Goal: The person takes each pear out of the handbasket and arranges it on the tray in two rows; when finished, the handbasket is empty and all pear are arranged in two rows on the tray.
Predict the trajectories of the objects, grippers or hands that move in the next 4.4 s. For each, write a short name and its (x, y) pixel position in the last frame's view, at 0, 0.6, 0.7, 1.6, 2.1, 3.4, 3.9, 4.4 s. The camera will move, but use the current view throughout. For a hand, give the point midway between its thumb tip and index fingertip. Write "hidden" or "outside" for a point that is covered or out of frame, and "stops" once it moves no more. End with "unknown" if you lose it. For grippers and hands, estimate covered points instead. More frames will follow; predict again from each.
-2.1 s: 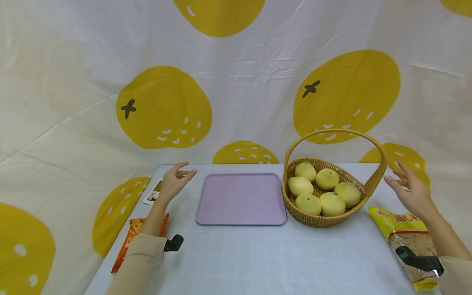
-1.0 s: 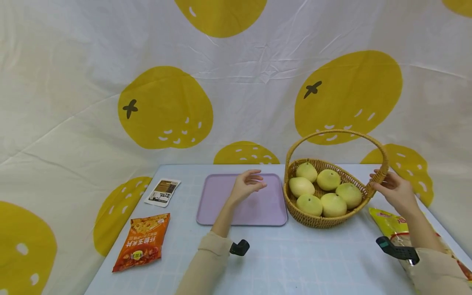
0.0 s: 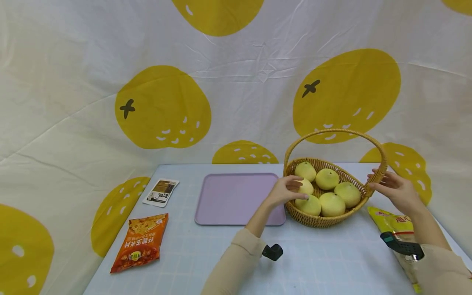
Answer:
yellow pear: (309, 206) (309, 206) (309, 206) (311, 205) (311, 206) (308, 197) (246, 181) (218, 176)
left hand: (306, 188) (316, 194) (317, 197) (314, 205) (312, 210) (312, 194) (249, 179) (219, 174)

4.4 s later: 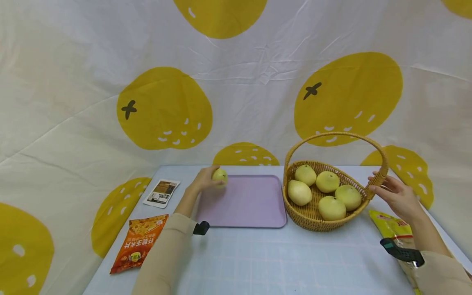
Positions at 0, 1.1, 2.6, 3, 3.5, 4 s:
yellow pear: (219, 178) (215, 182) (214, 181) (210, 182) stops
left hand: (220, 175) (220, 174) (213, 175) (207, 176) (211, 176) (209, 180)

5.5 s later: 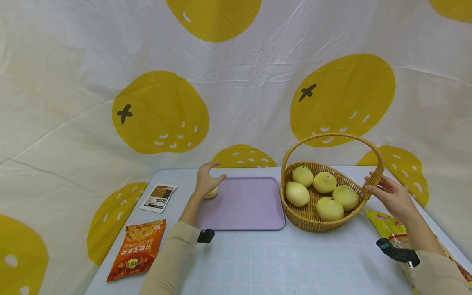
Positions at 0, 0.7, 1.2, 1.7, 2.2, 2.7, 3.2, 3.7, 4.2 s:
yellow pear: (297, 194) (297, 194) (297, 194) (300, 195) (305, 198) (307, 198) (304, 194) (279, 191) (244, 180)
left hand: (222, 171) (276, 181) (304, 188) (311, 192) (313, 198) (314, 197) (310, 194) (283, 191) (247, 179)

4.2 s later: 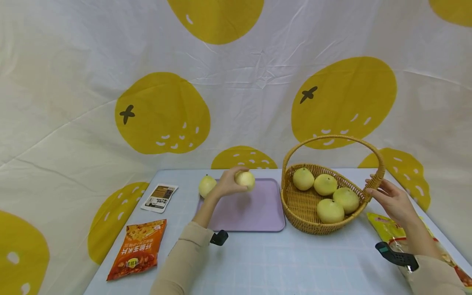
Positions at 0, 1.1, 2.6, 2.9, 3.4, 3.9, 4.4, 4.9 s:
yellow pear: (245, 181) (232, 185) (229, 188) stops
left hand: (247, 180) (235, 184) (233, 188) (236, 186) (250, 180) (275, 191) (305, 199) (322, 203)

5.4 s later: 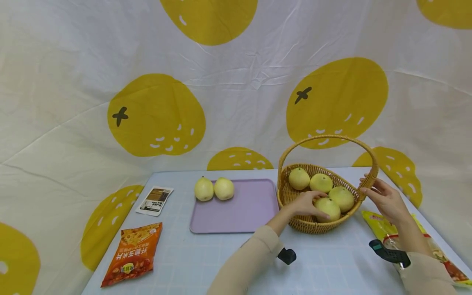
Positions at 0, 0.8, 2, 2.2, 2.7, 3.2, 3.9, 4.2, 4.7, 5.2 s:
yellow pear: (327, 210) (325, 209) (291, 198) (275, 193) (247, 184) stops
left hand: (330, 208) (329, 208) (290, 194) (274, 189) (247, 178) (249, 186) (249, 175) (249, 182) (253, 179) (279, 186)

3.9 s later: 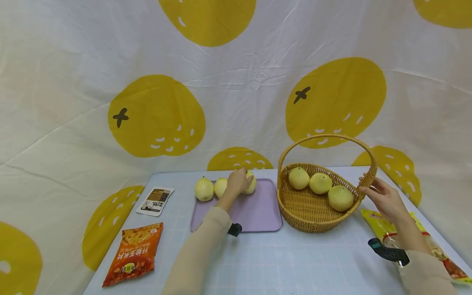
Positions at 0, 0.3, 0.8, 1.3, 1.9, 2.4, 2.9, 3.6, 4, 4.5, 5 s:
yellow pear: (299, 179) (299, 179) (299, 179) (299, 179) (299, 179) (300, 178) (300, 178) (302, 188) (308, 193) (310, 190) (302, 194)
left hand: (249, 175) (249, 181) (253, 179) (279, 185) (303, 182) (304, 176) (305, 175) (307, 186) (310, 190) (312, 187) (302, 189)

